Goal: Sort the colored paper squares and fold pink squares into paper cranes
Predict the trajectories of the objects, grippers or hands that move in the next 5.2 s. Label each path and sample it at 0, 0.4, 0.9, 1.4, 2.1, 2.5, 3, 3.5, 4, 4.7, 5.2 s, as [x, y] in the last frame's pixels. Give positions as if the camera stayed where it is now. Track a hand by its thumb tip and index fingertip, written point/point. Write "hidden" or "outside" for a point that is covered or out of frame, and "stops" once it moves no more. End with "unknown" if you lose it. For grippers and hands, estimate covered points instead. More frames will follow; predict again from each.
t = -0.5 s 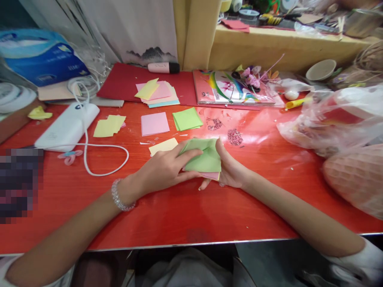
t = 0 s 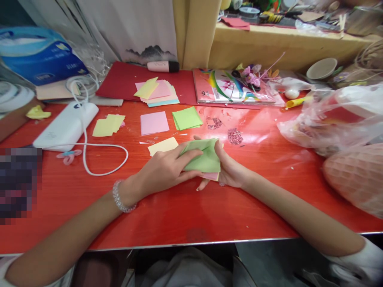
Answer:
pale green paper squares: [202, 155] [185, 130] [163, 123] [168, 125] [138, 95] [197, 170] stops
stack of yellow paper squares: hidden [223, 152] [223, 153] [223, 154] [222, 155] [228, 150] [226, 150] [225, 153] [237, 138] [197, 166] [188, 182]
pink paper sheets: [210, 176] [204, 161] [223, 139] [223, 140] [221, 140] [234, 136] [232, 137] [229, 135] [217, 142] hidden hidden
single yellow paper square: [163, 147] [163, 147] [163, 147] [163, 147] [163, 147] [163, 147] [169, 147] [178, 126] [177, 122] [173, 128] [190, 176]
left hand: [200, 174]/[199, 153] [184, 145]/[187, 141] [164, 123]/[147, 98] [165, 128]/[165, 114] [135, 112]/[132, 100] [200, 196]/[198, 181] [164, 148]/[153, 149] [180, 137]/[177, 127] [178, 132]/[177, 135] [165, 133]/[166, 131] [186, 157]/[191, 163]
right hand: [211, 136]/[187, 141] [206, 149]/[190, 147] [219, 139]/[217, 120] [223, 135]/[215, 126] [223, 135]/[216, 128] [236, 131]/[232, 126] [235, 130]/[231, 125] [232, 130]/[220, 119] [218, 135]/[206, 130] [197, 166]/[184, 164] [197, 168]/[177, 161]

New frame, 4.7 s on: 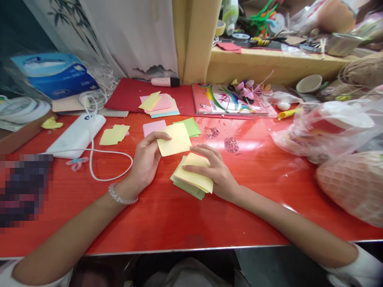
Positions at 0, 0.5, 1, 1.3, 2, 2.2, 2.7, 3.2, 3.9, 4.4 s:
pale green paper squares: [187, 185] [191, 181] [195, 178] [187, 184] [156, 156] stops
stack of yellow paper squares: [195, 173] [186, 188] [236, 133] [235, 131] [210, 149] [208, 152] [207, 153] [208, 152] [207, 153] [209, 156]
pink paper sheets: hidden hidden [219, 139] [218, 139] [198, 165] [199, 171] [200, 170] [201, 170] [201, 172] [200, 176]
single yellow paper square: [174, 139] [188, 182] hidden hidden hidden hidden hidden hidden hidden hidden
left hand: [166, 143]/[168, 141] [185, 165]/[190, 170] [194, 185]/[196, 161] [186, 180]/[182, 175] [191, 186]/[200, 151] [191, 189]/[199, 157] [191, 185]/[198, 167] [185, 171]/[201, 163] [196, 185]/[196, 178] [200, 186]/[200, 165]
right hand: [195, 173]/[183, 171] [196, 174]/[177, 168] [217, 140]/[214, 135] [217, 139]/[214, 134] [199, 175]/[190, 162] [197, 176]/[188, 167] [199, 169]/[189, 162] [202, 163]/[189, 162] [207, 156]/[184, 158] [212, 179]/[183, 162]

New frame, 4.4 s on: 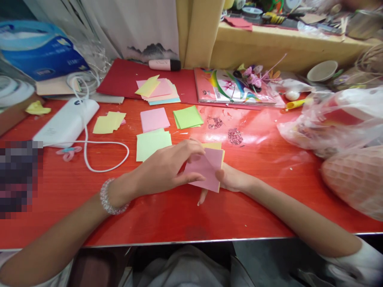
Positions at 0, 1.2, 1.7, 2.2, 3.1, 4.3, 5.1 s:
stack of yellow paper squares: [214, 147] [208, 159] [206, 166] [206, 166] [206, 149] [200, 143] [201, 148]
pink paper sheets: [205, 168] [201, 181] [177, 149] [156, 120] hidden hidden hidden
left hand: [204, 179]/[203, 156] [190, 167]/[190, 174] unknown
right hand: [217, 172]/[184, 152] [209, 182]/[185, 144] [208, 183]/[191, 136] [206, 182]/[189, 138] [201, 155]/[198, 143] [203, 152]/[207, 129] [203, 153]/[211, 123]

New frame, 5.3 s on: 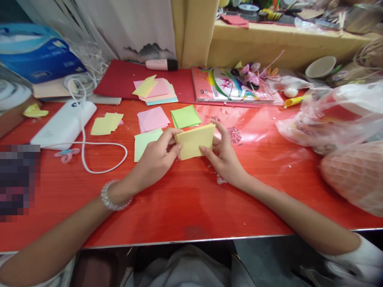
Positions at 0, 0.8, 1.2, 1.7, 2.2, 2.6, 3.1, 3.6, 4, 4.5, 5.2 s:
pale green paper squares: [147, 144] [161, 151] [160, 152] [193, 147] [191, 142] [190, 144] [188, 154] [160, 147] [159, 152] [155, 152] [155, 152]
stack of yellow paper squares: [196, 141] [191, 145] [192, 154] [192, 154] [192, 154] [192, 154] [192, 154] [192, 154] [189, 145] [193, 142] [197, 136]
left hand: [181, 146]/[185, 138] [159, 149]/[154, 140] [162, 155]/[152, 146] [185, 152]/[193, 129] [184, 150]/[184, 129] [183, 154]/[182, 124] [187, 149]/[191, 139] [158, 137]/[161, 134] [162, 142]/[158, 132] [185, 160]/[177, 136] [186, 150]/[180, 127]
right hand: [201, 149]/[205, 126] [206, 145]/[204, 128] [207, 142]/[204, 137] [197, 155]/[193, 152] [201, 146]/[198, 137] [201, 150]/[196, 134] [201, 154]/[201, 160] [200, 155]/[191, 154] [201, 152]/[194, 145] [202, 145]/[200, 134] [210, 137]/[205, 124]

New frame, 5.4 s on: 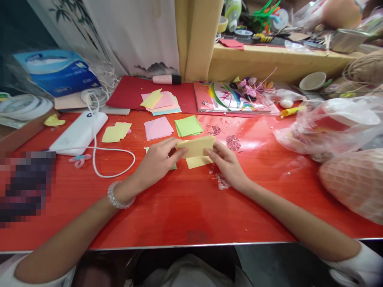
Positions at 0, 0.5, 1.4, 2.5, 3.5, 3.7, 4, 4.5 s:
small yellow and pink paper squares: [117, 132] [117, 132] [117, 132] [117, 132] [117, 132] [117, 132] [120, 127] [115, 112]
left hand: [187, 149]/[184, 151] [187, 154]/[189, 140] [160, 129]/[160, 123] [149, 136]/[156, 133] [92, 132]/[101, 138] [114, 125]/[109, 128] [128, 131]/[116, 132] [118, 116]/[120, 116]
right hand: [207, 149]/[201, 143] [205, 154]/[205, 136] [205, 154]/[212, 128] [197, 163]/[190, 151] [196, 160]/[193, 144] [196, 159]/[194, 144] [196, 159]/[194, 145] [203, 155]/[199, 143]

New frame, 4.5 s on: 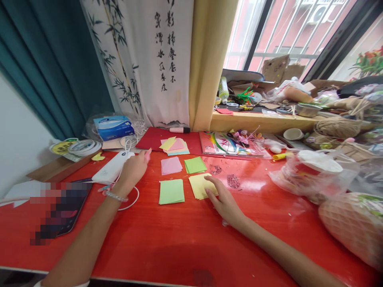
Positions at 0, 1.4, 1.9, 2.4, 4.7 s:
small yellow and pink paper squares: [147, 154] [199, 195] [214, 178] [212, 180] [217, 179]
left hand: [148, 156]/[147, 156] [197, 202]/[200, 190] unknown
right hand: [207, 189]/[204, 179] [205, 198]/[198, 187] [219, 180]/[216, 182] [216, 181]/[213, 181] [220, 179]/[217, 180]

